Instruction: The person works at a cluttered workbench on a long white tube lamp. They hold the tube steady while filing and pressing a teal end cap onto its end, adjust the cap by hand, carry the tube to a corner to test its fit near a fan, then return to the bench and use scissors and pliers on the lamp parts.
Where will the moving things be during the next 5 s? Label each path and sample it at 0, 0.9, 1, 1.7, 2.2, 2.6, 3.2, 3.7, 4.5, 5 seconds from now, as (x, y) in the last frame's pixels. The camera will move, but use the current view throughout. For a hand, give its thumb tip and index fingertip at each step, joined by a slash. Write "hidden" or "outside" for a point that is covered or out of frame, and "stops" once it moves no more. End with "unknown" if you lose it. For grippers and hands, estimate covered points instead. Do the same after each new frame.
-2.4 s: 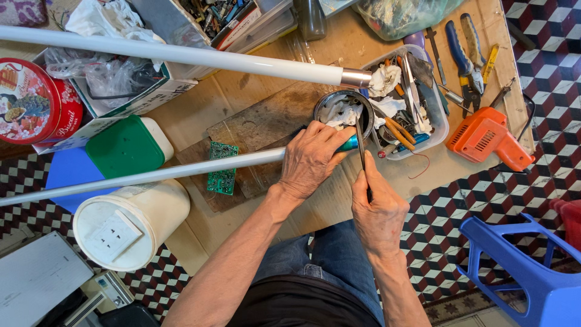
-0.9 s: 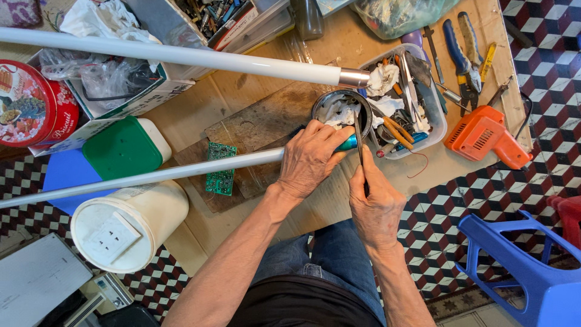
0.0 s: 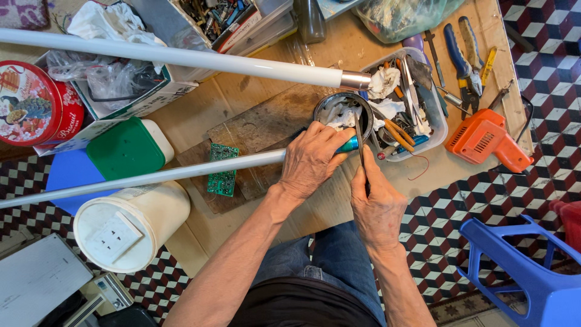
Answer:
thin metal hand file: (360, 145) (360, 151) (361, 152) (361, 149) (360, 152) (382, 148) (359, 146) (357, 141) (356, 136) (360, 150)
right hand: (359, 169)/(367, 146) (363, 172)/(356, 162) (363, 172)/(357, 161) (361, 170)/(358, 157) (359, 167)/(360, 155) (375, 174)/(368, 162) (360, 168)/(366, 147) stops

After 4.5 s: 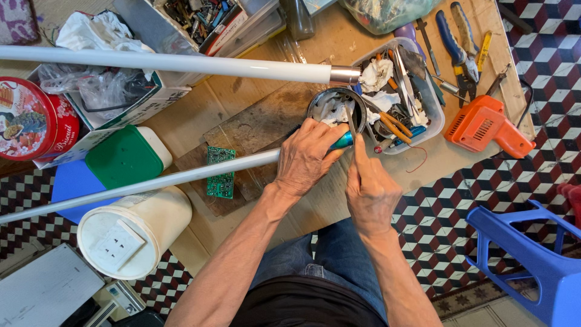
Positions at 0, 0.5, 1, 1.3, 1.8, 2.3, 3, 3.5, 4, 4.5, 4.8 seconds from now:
thin metal hand file: (352, 131) (357, 144) (376, 132) (367, 136) (358, 136) (358, 143) (357, 134) stops
right hand: (355, 164)/(360, 140) (356, 165)/(361, 140) (386, 155)/(371, 153) (375, 158)/(358, 164) (364, 156)/(352, 160) (364, 161)/(352, 161) (361, 156)/(354, 164) (362, 155)/(354, 167) stops

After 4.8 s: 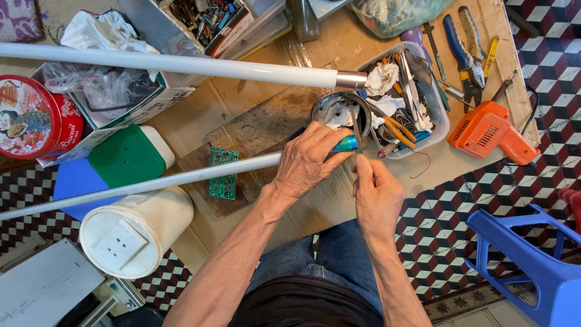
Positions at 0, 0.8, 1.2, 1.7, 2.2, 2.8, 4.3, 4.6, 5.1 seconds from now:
thin metal hand file: (358, 140) (356, 132) (359, 149) (384, 135) (360, 141) (360, 152) (358, 141) (356, 135) (387, 125)
right hand: (362, 160)/(354, 173) (360, 160)/(352, 174) (362, 164)/(353, 176) (388, 164)/(372, 173) (366, 163)/(352, 175) (362, 164)/(351, 177) (362, 160)/(351, 176) (360, 158)/(351, 172) (389, 148)/(374, 161)

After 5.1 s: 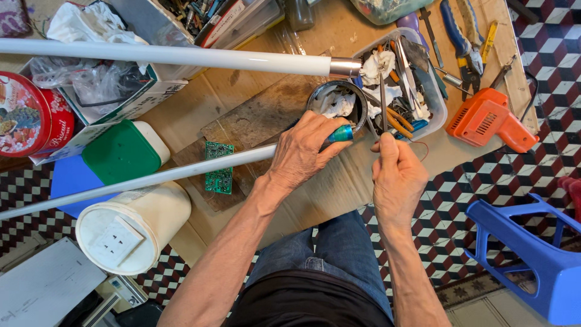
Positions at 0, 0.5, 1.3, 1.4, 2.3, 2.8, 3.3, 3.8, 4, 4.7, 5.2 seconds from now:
thin metal hand file: (384, 114) (365, 131) (366, 130) (364, 130) (361, 138) (356, 141) (358, 144) (357, 139) (356, 132) (357, 133) (357, 124)
right hand: (387, 138)/(371, 151) (370, 154)/(355, 166) (371, 154)/(355, 166) (369, 154)/(354, 166) (366, 159)/(351, 172) (362, 162)/(348, 174) (362, 161)/(351, 171) (362, 160)/(352, 170) (361, 158)/(354, 169) (360, 151)/(357, 159) (361, 154)/(354, 164)

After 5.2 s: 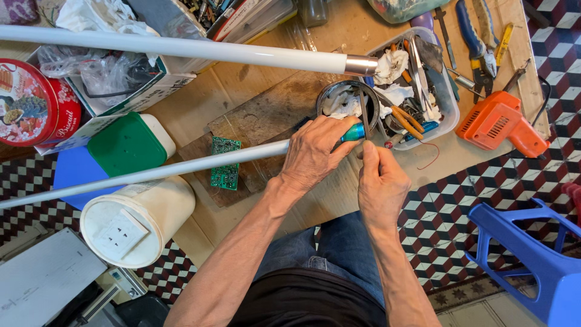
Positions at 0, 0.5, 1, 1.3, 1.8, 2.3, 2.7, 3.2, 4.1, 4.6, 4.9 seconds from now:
thin metal hand file: (366, 124) (370, 146) (367, 134) (366, 127) (366, 124) (369, 139) (365, 125) (366, 141) (390, 129) (398, 131) (399, 132)
right hand: (369, 154)/(362, 164) (371, 158)/(360, 168) (372, 156)/(361, 169) (371, 151)/(362, 164) (369, 150)/(359, 164) (370, 150)/(360, 163) (368, 149)/(359, 160) (368, 152)/(358, 163) (386, 152)/(371, 163) (399, 156)/(380, 168) (400, 156)/(380, 167)

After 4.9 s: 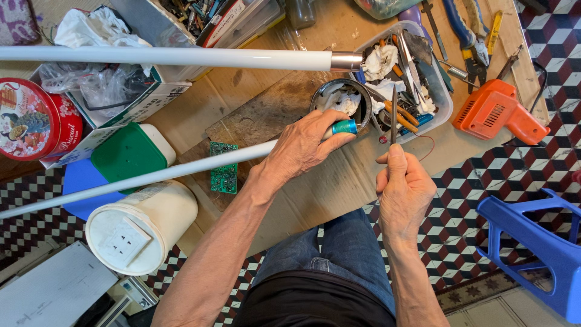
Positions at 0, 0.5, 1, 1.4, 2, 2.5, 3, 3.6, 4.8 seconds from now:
thin metal hand file: (393, 125) (385, 125) (367, 135) (363, 136) (364, 144) (362, 135) (360, 123) (361, 126) (373, 131)
right hand: (396, 150)/(377, 162) (389, 150)/(370, 161) (373, 156)/(357, 168) (369, 157)/(354, 169) (365, 158)/(356, 168) (366, 154)/(357, 166) (365, 154)/(359, 165) (366, 152)/(358, 163) (377, 153)/(361, 160)

